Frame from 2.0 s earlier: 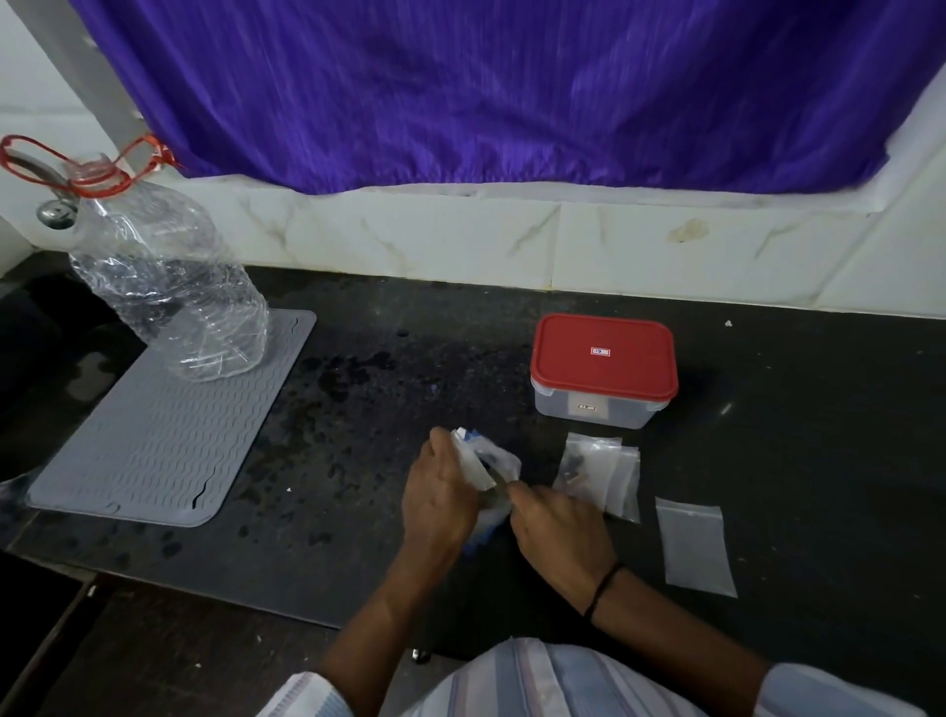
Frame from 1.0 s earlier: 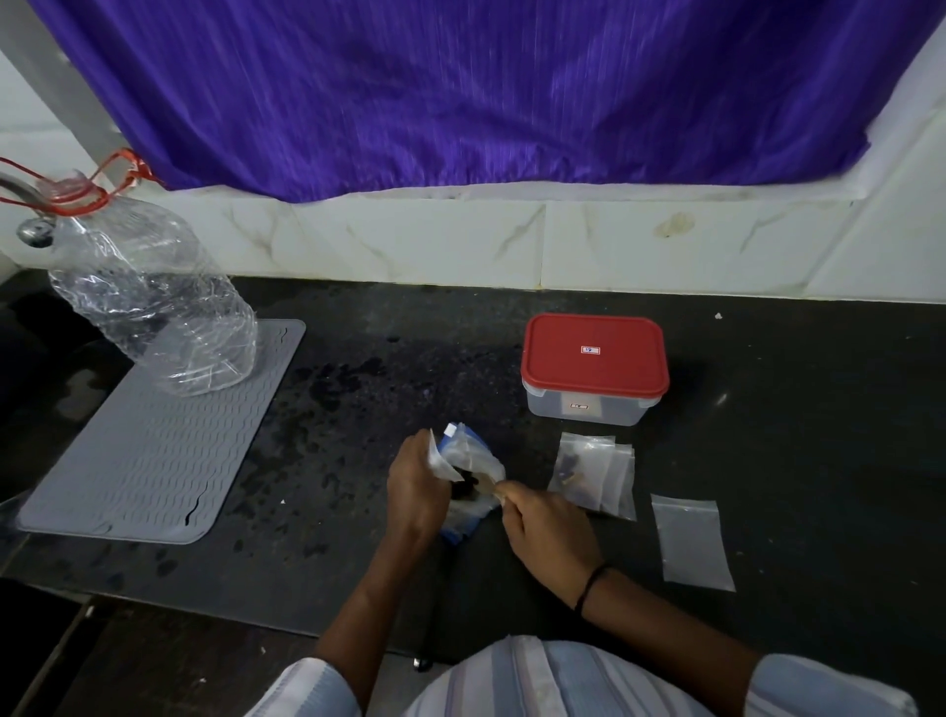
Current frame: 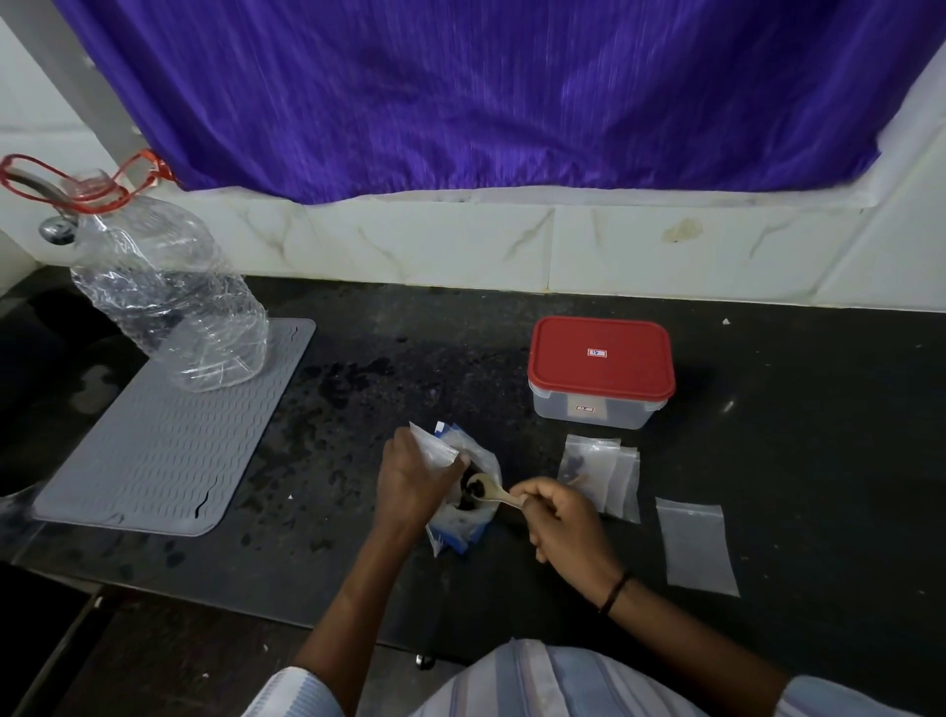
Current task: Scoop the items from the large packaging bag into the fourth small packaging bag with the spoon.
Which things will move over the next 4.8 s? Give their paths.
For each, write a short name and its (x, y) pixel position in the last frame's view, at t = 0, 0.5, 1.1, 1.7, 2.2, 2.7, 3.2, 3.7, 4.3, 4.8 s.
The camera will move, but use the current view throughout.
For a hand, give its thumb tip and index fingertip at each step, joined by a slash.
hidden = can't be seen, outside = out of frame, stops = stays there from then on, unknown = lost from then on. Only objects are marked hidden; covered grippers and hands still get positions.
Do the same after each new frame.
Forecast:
small wooden spoon: (500, 494) (513, 472) (495, 468) (484, 494) (467, 447) (483, 480) (484, 478) (494, 479) (476, 445) (461, 445)
small clear zip bag: (435, 451) (436, 469) (445, 478) (459, 481) (415, 462) (428, 462) (422, 452) (420, 452) (436, 456) (426, 451)
left hand: (462, 454)/(424, 441) (483, 491)/(454, 430) (488, 483)/(459, 441) (487, 489)/(461, 456) (443, 455)/(414, 466) (471, 473)/(442, 470) (447, 481)/(448, 456) (450, 466)/(425, 450) (451, 461)/(435, 452) (450, 450)/(424, 451)
right hand: (525, 497)/(507, 496) (550, 478)/(529, 474) (540, 470)/(515, 470) (501, 492)/(479, 488) (501, 471)/(486, 456) (496, 492)/(500, 498) (498, 481)/(489, 481) (528, 482)/(509, 482) (519, 438)/(495, 441) (494, 470)/(481, 457)

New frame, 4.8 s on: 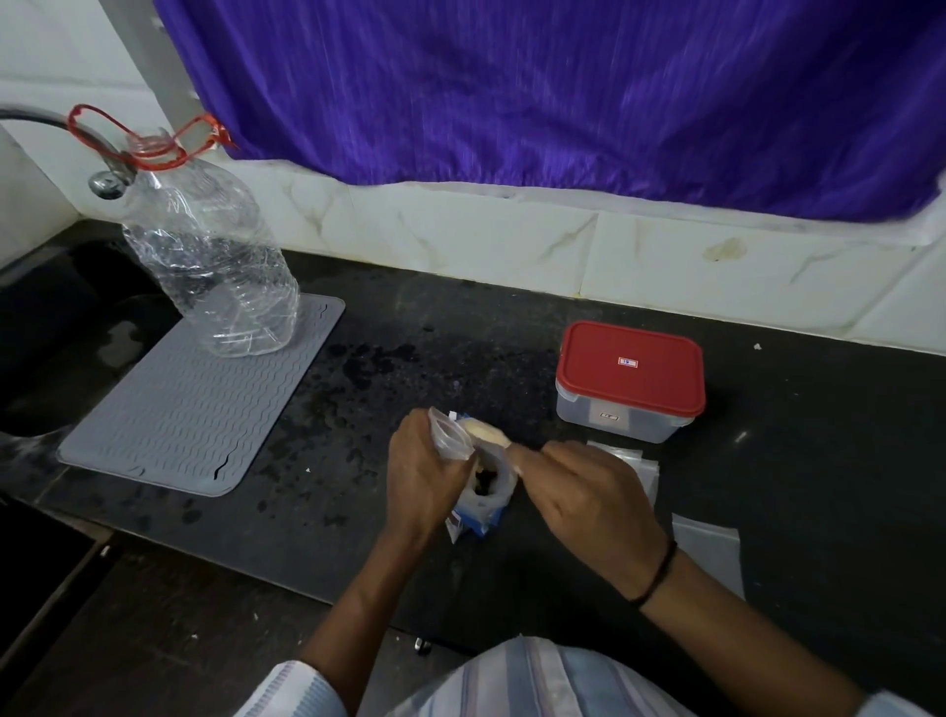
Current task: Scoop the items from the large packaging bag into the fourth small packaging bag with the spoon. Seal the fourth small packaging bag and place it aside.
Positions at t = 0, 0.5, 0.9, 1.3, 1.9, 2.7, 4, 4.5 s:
small wooden spoon: (492, 436) (499, 472) (503, 472) (511, 477) (522, 441) (488, 454) hidden (497, 468)
small clear zip bag: (451, 439) (448, 449) (447, 446) (448, 446) (443, 447) (474, 454) (536, 475) (585, 491)
left hand: (474, 441)/(449, 439) (475, 465)/(439, 447) (467, 468)/(459, 449) (468, 464)/(453, 448) (469, 453)/(445, 434) (505, 466)/(484, 443) (572, 491)/(527, 447) (576, 441)/(575, 462)
right hand: (524, 464)/(510, 450) (511, 478)/(511, 485) (512, 483)/(512, 485) (539, 480)/(521, 479) (564, 444)/(542, 440) (525, 482)/(501, 466) (558, 452)/(552, 455) (606, 454)/(599, 440)

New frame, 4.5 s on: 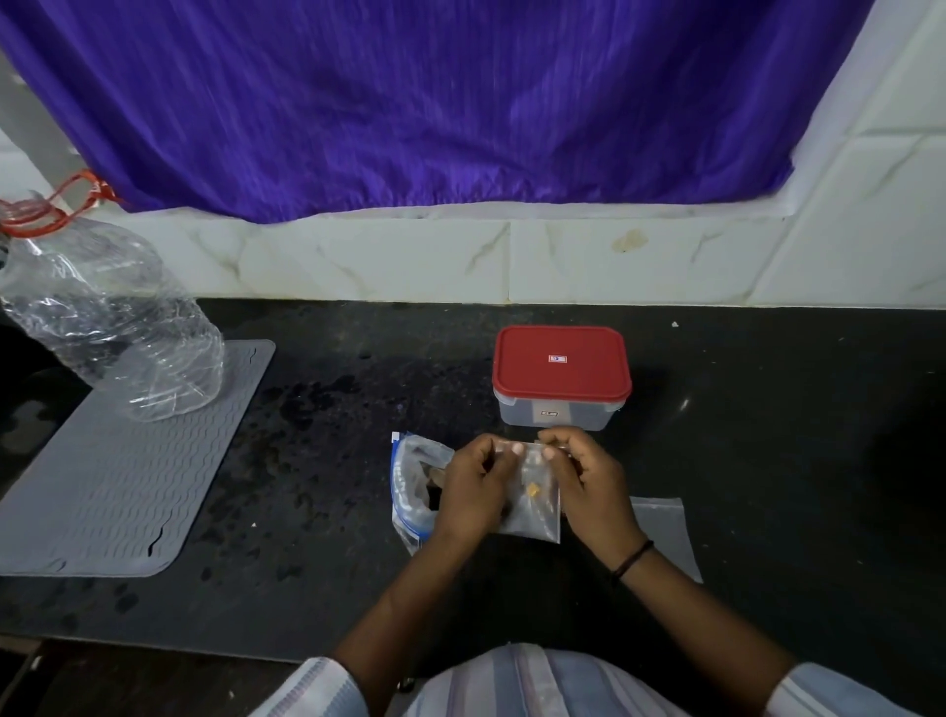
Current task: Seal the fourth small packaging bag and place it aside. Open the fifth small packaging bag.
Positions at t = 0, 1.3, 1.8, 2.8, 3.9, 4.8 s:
small clear zip bag: (529, 491) (558, 468) stops
small clear zip bag: (667, 537) (660, 535) (673, 525) (566, 480) (483, 501) (357, 453)
left hand: (517, 444)/(519, 464) (629, 481)/(629, 485) (654, 494)/(653, 494) (570, 460)/(575, 459) (508, 539)/(492, 471) (390, 442)/(358, 447)
right hand: (546, 451)/(538, 438) (666, 508)/(682, 499) (677, 512)/(676, 498) (577, 446)/(571, 456) (502, 496)/(489, 521) (473, 487)/(487, 457)

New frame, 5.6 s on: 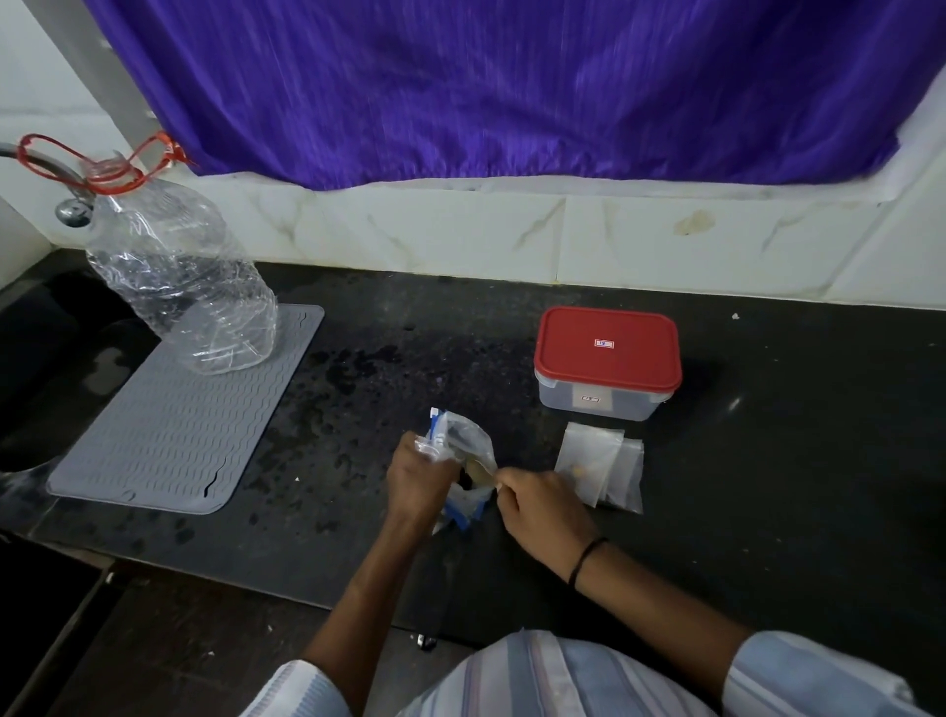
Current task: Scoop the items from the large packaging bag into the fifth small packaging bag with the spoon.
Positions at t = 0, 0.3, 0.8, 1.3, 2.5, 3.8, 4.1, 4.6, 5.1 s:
large plastic bag with blue zipper: (466, 469) (465, 469) (462, 467) (459, 473) (449, 467) (439, 471) (438, 466) (438, 466) (432, 472)
small wooden spoon: (485, 478) (492, 481) (492, 476) (491, 438) (480, 467) (491, 464) (479, 442) (452, 463) (474, 468)
small clear zip bag: (432, 449) (429, 456) (431, 451) (428, 456) (412, 459) (411, 465) (423, 456) (444, 463) (400, 461)
left hand: (453, 464)/(439, 451) (455, 469)/(436, 459) (454, 461)/(424, 450) (454, 459)/(420, 443) (436, 453)/(408, 460) (449, 466)/(413, 463) (448, 456)/(422, 453) (466, 461)/(442, 453) (426, 453)/(396, 460)
right hand: (497, 482)/(492, 485) (505, 485)/(495, 492) (521, 481)/(502, 476) (536, 444)/(512, 441) (496, 463)/(498, 472) (529, 466)/(507, 469) (522, 441)/(497, 444) (486, 489)/(464, 474) (490, 457)/(490, 471)

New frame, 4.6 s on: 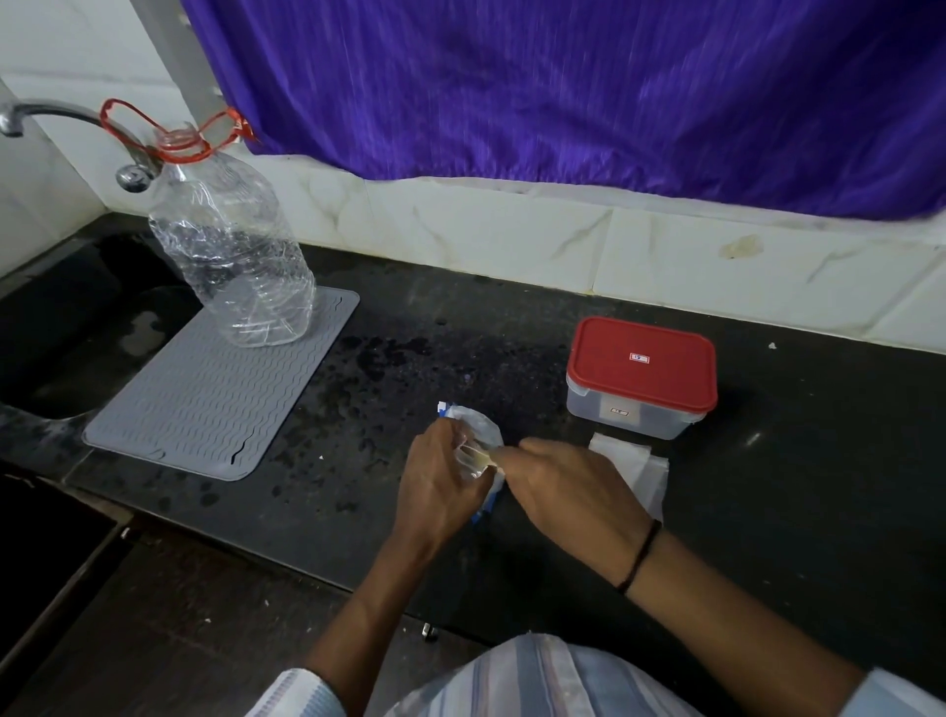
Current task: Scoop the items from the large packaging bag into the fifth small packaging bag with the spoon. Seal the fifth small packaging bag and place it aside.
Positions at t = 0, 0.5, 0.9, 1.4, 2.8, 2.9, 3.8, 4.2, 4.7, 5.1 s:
large plastic bag with blue zipper: (480, 444) (472, 462) (475, 462) (478, 469) (466, 452) stops
small wooden spoon: (483, 457) (500, 465) (491, 472) (493, 481) (502, 451) (491, 460) (481, 460) (470, 443) (476, 450) (482, 457)
small clear zip bag: (471, 457) (426, 451) (440, 467) (430, 464) (473, 458) (477, 460) (422, 445) (435, 450) (512, 449) (565, 489)
left hand: (493, 458)/(470, 447) (453, 446)/(422, 450) (475, 464)/(439, 463) (448, 477)/(431, 464) (488, 458)/(472, 446) (498, 461)/(480, 449) (459, 438)/(426, 431) (474, 448)/(438, 440) (530, 457)/(501, 430) (550, 442)/(552, 460)
right hand: (514, 487)/(495, 469) (517, 457)/(515, 470) (500, 463)/(505, 468) (512, 468)/(503, 483) (523, 435)/(514, 447) (503, 462)/(506, 468) (503, 504)/(492, 479) (477, 501)/(472, 456) (511, 460)/(516, 459) (585, 455)/(576, 453)

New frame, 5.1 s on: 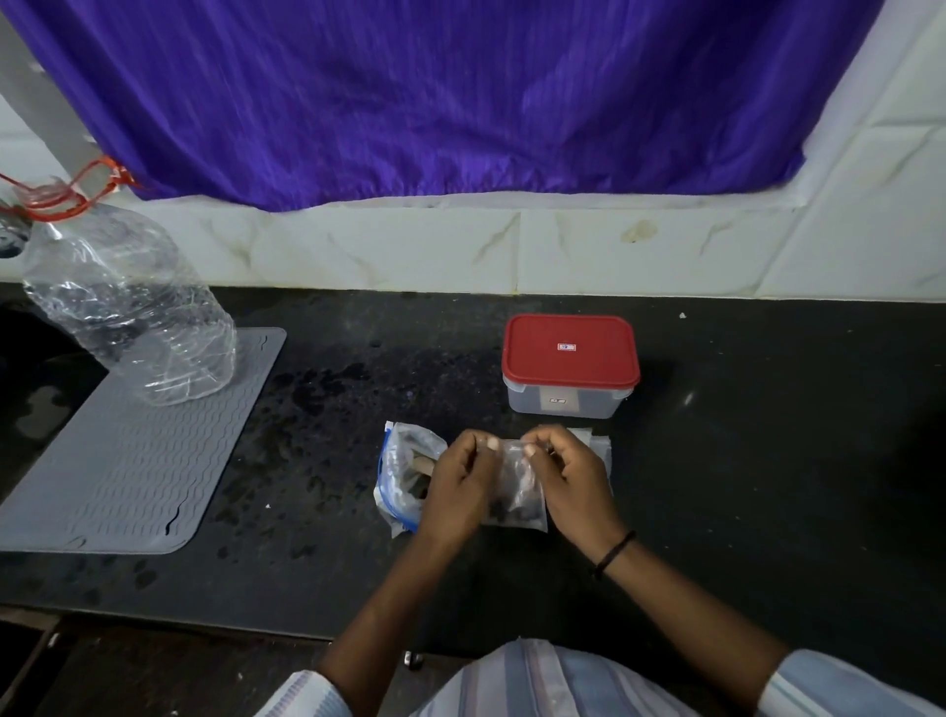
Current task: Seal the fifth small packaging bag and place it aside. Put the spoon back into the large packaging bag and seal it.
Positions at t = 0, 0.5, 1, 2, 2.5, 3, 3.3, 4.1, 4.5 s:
large plastic bag with blue zipper: (406, 478) (406, 478) (406, 478) (421, 480) (425, 471) (433, 470) (432, 474) (431, 478) (439, 513)
small wooden spoon: (423, 464) (423, 464) (423, 464) (432, 466) (453, 491) (473, 515) (492, 533) (481, 475) (474, 444)
small clear zip bag: (516, 485) (560, 461) (563, 457) (527, 447) stops
left hand: (494, 443)/(499, 459) (533, 420)/(537, 443) (533, 425)/(528, 435) (394, 458)/(391, 466) (408, 460)/(391, 458) (403, 489)/(415, 493) (412, 506)/(423, 511) (393, 456)/(407, 466) (409, 456)/(438, 473)
right hand: (529, 448)/(520, 448) (577, 431)/(573, 436) (576, 430)/(584, 431) (450, 482)/(439, 474) (412, 512)/(410, 470) (433, 490)/(443, 484) (448, 469)/(454, 485) (426, 475)/(444, 486) (428, 454)/(411, 426)

